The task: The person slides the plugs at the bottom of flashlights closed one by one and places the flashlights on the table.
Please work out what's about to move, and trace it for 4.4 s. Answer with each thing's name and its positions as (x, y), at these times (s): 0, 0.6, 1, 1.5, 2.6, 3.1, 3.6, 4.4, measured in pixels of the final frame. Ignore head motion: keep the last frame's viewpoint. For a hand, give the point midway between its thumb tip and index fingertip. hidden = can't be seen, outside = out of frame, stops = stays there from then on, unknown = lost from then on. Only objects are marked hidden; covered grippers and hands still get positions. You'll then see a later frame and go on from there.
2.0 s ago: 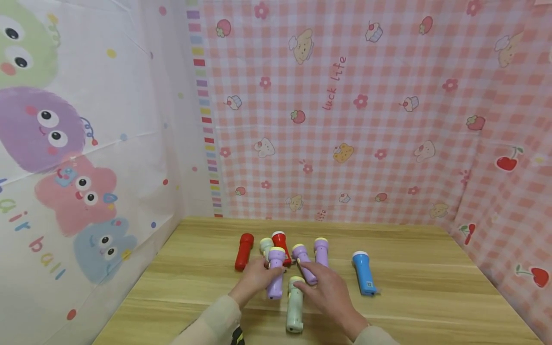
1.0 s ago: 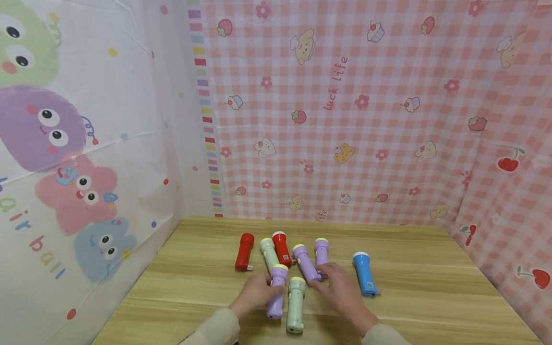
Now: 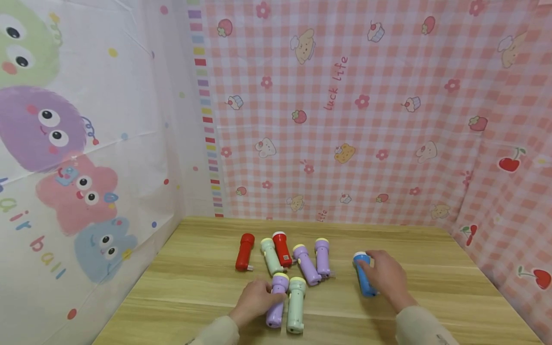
left hand: (278, 293) (277, 294) (277, 294) (276, 294) (278, 295) (277, 294) (276, 293) (275, 282)
right hand: (357, 254) (366, 261) (364, 263) (363, 269) stops

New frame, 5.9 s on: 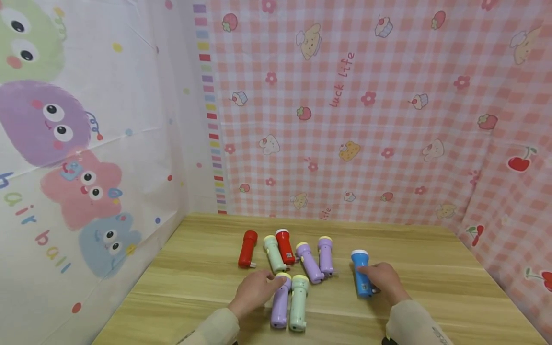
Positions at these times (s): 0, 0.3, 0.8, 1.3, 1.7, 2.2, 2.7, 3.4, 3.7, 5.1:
blue flashlight: (362, 273) (359, 273) (348, 269) (341, 269) (337, 269) (331, 268) (324, 268) (322, 268) stops
left hand: (280, 276) (281, 276) (282, 270) (287, 267) (293, 268) (299, 268) (303, 270) (311, 274) (314, 276) (316, 280)
right hand: (360, 267) (356, 266) (346, 264) (340, 263) (336, 263) (329, 262) (322, 261) (318, 260) (316, 262) (314, 262)

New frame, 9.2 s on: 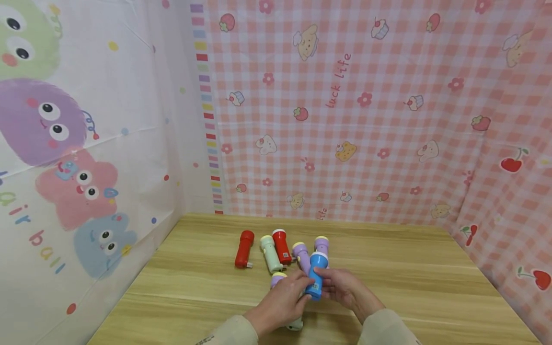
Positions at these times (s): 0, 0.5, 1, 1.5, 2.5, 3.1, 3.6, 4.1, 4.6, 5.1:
blue flashlight: (317, 276) (317, 276) (318, 278) (318, 282) (321, 295) (317, 304) stops
left hand: (310, 284) (310, 284) (303, 280) (292, 277) (282, 282) (282, 287) (281, 289) stops
right hand: (312, 268) (313, 269) (314, 270) (317, 273) (319, 286) (315, 296) (314, 295) (313, 293) (315, 292) (324, 280)

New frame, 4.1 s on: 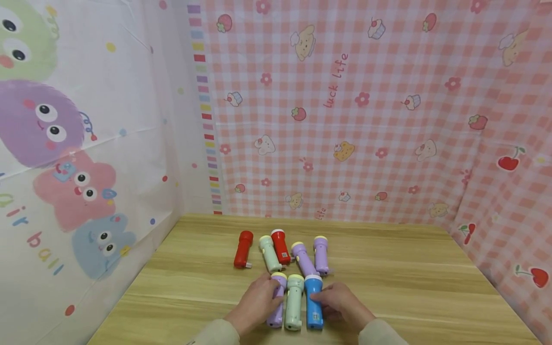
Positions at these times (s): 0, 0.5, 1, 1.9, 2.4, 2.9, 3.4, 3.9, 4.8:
right hand: (312, 293) (314, 291) (322, 279) (320, 265) (316, 257) (307, 252) (302, 254) stops

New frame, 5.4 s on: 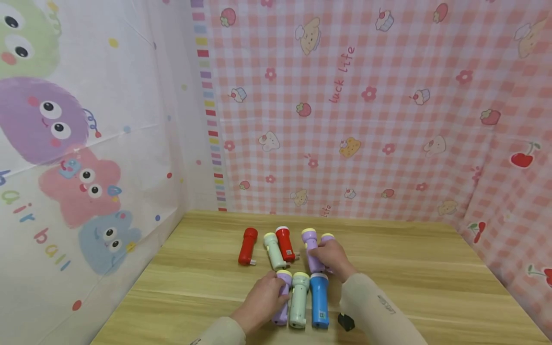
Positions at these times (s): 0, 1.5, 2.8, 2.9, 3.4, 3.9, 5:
left hand: (286, 288) (283, 288) (291, 272) (292, 271) (300, 266) (305, 269) (305, 271)

